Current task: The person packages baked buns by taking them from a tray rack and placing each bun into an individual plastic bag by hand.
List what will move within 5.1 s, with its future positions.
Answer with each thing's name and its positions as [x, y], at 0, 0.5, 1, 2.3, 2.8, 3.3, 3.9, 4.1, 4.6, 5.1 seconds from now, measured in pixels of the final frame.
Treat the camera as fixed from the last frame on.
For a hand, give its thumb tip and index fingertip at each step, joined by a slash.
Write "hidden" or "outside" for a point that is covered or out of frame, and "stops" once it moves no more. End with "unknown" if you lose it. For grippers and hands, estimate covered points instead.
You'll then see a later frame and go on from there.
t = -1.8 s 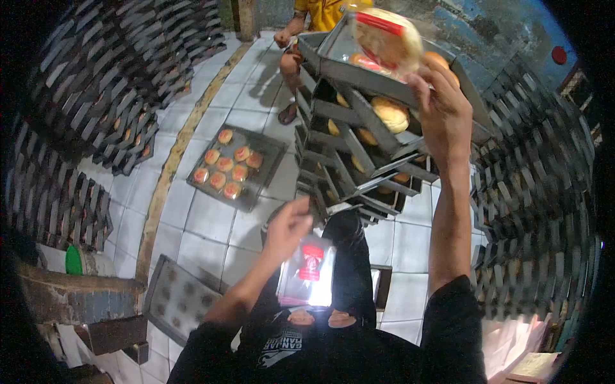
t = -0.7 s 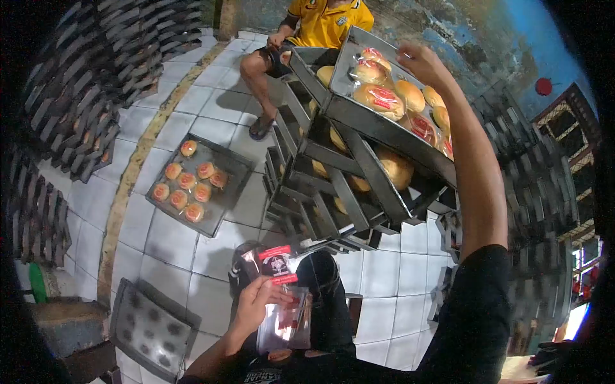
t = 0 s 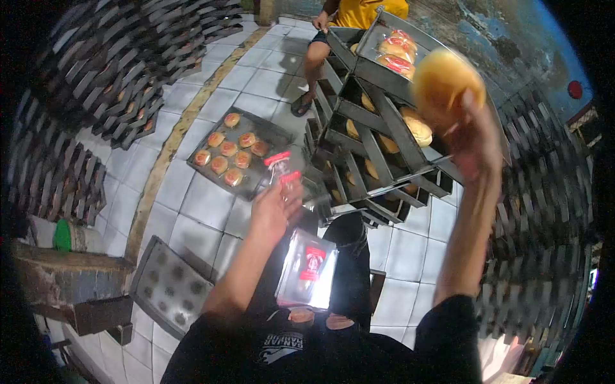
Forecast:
golden bun: [448, 88] [320, 211] [300, 185] [273, 195] [302, 228] [308, 233] [301, 222] [300, 235] [451, 53] [437, 76]
clear bag with red print: [283, 173] [309, 188] [304, 187] [277, 202] [304, 229] [308, 229] [302, 219] [300, 235] [451, 53] [437, 76]
clear bag with red print: hidden hidden hidden hidden hidden hidden hidden hidden [318, 274] [342, 256]
left hand: [278, 182]/[287, 181] [308, 189]/[325, 189] [294, 185]/[305, 179] [249, 185]/[271, 178] [282, 211]/[310, 212] [287, 204]/[297, 209] [267, 209]/[272, 216] [275, 238]/[279, 247] [318, 258]/[321, 234] [321, 270]/[321, 273]
right hand: [468, 88]/[446, 75] [328, 235]/[330, 216] [313, 215]/[306, 192] [308, 251]/[314, 248] [317, 250]/[321, 239] [323, 217]/[328, 219] [334, 212]/[337, 227] [319, 250]/[315, 257] [467, 150]/[487, 131] [404, 222]/[407, 204]

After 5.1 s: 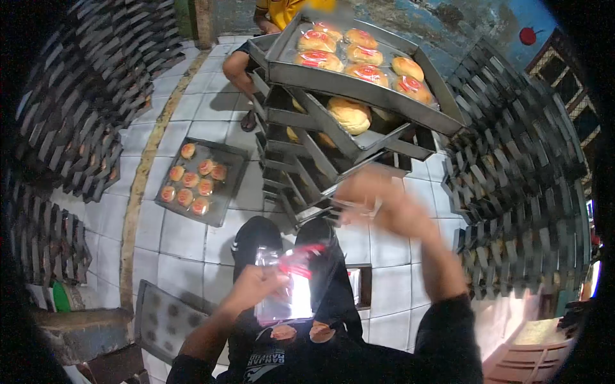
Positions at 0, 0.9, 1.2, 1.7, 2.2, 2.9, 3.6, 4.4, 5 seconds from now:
golden bun: [407, 68] [412, 44] [268, 242] [250, 227] [241, 211] [252, 255] [241, 238] [254, 279] [256, 240]
clear bag with red print: [303, 263] [242, 199] [247, 198] [240, 220] [236, 221] [249, 254] [243, 238] [251, 272] [256, 240]
left hand: [285, 281]/[287, 283] [240, 214]/[249, 216] [249, 193]/[257, 193] [243, 232]/[257, 224] [215, 208]/[247, 194] [235, 228]/[249, 224] [225, 243]/[233, 244] [222, 233]/[236, 240] [235, 239]/[243, 242]
right hand: [343, 218]/[341, 198] [419, 49]/[421, 40] [285, 249]/[279, 241] [262, 260]/[252, 236] [259, 258]/[257, 252] [273, 223]/[276, 224] [298, 242]/[289, 244] [291, 225]/[292, 241] [291, 241]/[279, 248]

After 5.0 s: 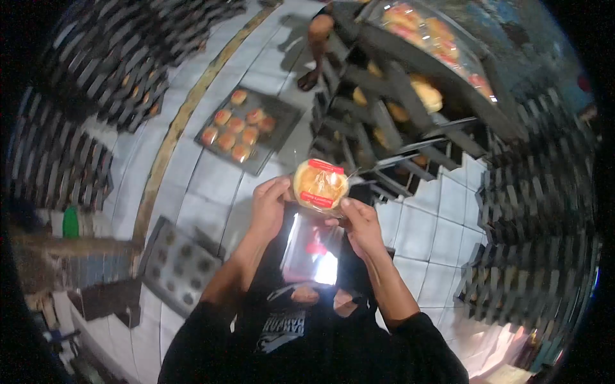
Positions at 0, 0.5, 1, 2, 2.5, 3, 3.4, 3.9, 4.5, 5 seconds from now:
golden bun: [320, 184] [255, 87] stops
golden bun: [426, 94] [426, 94] [426, 94] [426, 94] [429, 91] [337, 199] [312, 184] [306, 159] [303, 165] [306, 204]
clear bag with red print: [320, 184] [255, 87] stops
clear bag with red print: hidden [320, 241] [332, 236] [316, 184] [310, 188] [301, 151] [309, 159] [309, 157] [302, 168] [306, 200]
left hand: [285, 185]/[292, 189] [309, 232]/[315, 214] [317, 218]/[322, 224] [302, 194]/[306, 200] [299, 198]/[306, 201] [303, 148]/[307, 149] [304, 160]/[318, 159] [282, 150]/[308, 143] [271, 154]/[298, 150] [280, 174]/[295, 171]
right hand: [346, 198]/[331, 203] [415, 185]/[424, 168] [384, 221]/[389, 219] [437, 140]/[435, 135] [427, 86]/[427, 79] [339, 213]/[347, 194] [317, 221]/[314, 194] [320, 191]/[313, 170] [295, 216]/[304, 220] [325, 196]/[329, 189]

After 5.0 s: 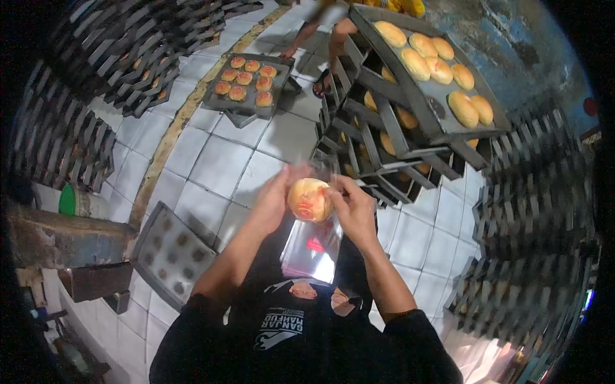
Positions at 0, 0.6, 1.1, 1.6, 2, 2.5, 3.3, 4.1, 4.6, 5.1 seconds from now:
golden bun: [310, 200] [311, 189] [440, 89] [431, 95] stops
golden bun: [463, 108] [463, 108] [463, 108] [463, 108] [463, 108] [483, 96] [314, 171] [286, 151] [312, 191] [317, 202]
clear bag with red print: [310, 196] [311, 189] [439, 91] [431, 96] stops
clear bag with red print: hidden hidden [325, 237] [338, 235] [316, 178] [310, 149] [312, 154] [288, 154] [312, 191] [316, 194]
left hand: [290, 167]/[304, 166] [280, 183]/[284, 189] [345, 188]/[344, 162] [321, 249]/[328, 242] [306, 189]/[311, 195] [305, 157]/[315, 160] [309, 171]/[317, 162] [266, 141]/[295, 135] [287, 168]/[315, 170] [298, 161]/[301, 167]
right hand: [331, 192]/[336, 186] [339, 190]/[339, 207] [465, 144]/[476, 131] [364, 248]/[363, 242] [468, 74]/[468, 80] [485, 94]/[485, 88] [312, 206]/[310, 177] [304, 229]/[313, 226] [324, 212]/[329, 199] [342, 165]/[344, 178]

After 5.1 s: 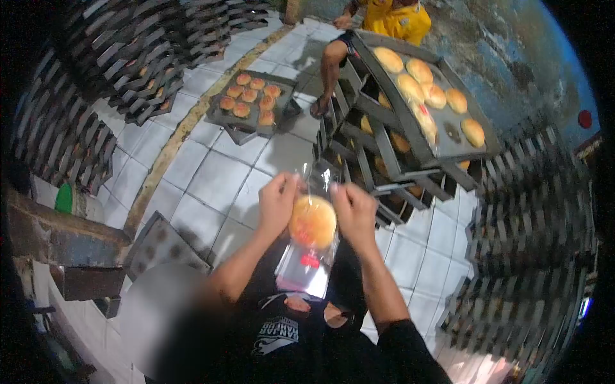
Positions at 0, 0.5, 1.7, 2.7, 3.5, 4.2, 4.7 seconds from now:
golden bun: [312, 221] [330, 198] [449, 126] stops
golden bun: [409, 89] [409, 89] [409, 89] [338, 201] [309, 175] [296, 178] [310, 217]
clear bag with red print: [312, 213] [330, 200] [449, 126] stops
clear bag with red print: hidden [311, 256] [313, 194] [315, 156] [314, 176] [297, 181] [310, 212]
left hand: [296, 181]/[299, 187] [299, 194]/[305, 194] [301, 212]/[306, 216] [314, 157]/[320, 162] [303, 171]/[319, 166] [276, 170]/[298, 165] [296, 189]/[306, 190]
right hand: [338, 186]/[339, 198] [354, 216]/[345, 218] [416, 59]/[413, 68] [339, 213]/[346, 200] [323, 203]/[316, 183] [296, 260]/[312, 256] [336, 197]/[333, 200]

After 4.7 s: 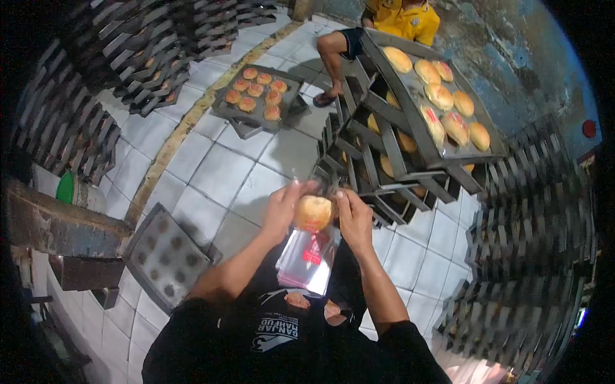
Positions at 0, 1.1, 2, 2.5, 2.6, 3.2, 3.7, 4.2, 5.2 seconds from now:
golden bun: [313, 213] [432, 89] [423, 94] stops
golden bun: [479, 136] [479, 136] [479, 136] [483, 134] [499, 123] [333, 196] [316, 169] [294, 160] [315, 219]
clear bag with red print: [313, 208] [431, 89] [423, 94] stops
clear bag with red print: hidden [316, 250] [322, 193] [316, 177] [315, 164] [331, 172] [320, 170] [294, 163] [316, 212]
left hand: [301, 184]/[311, 186] [298, 203]/[295, 182] [312, 214]/[315, 218] [302, 194]/[307, 194] [306, 176]/[312, 179] [323, 169]/[339, 176] [314, 170]/[324, 165] [270, 149]/[300, 144] [301, 175]/[306, 186]
right hand: [341, 194]/[338, 197] [428, 166]/[452, 141] [491, 99]/[487, 110] [485, 127]/[486, 130] [506, 122]/[503, 122] [337, 217]/[340, 196] [323, 202]/[317, 176] [304, 257]/[307, 253] [338, 191]/[340, 196]

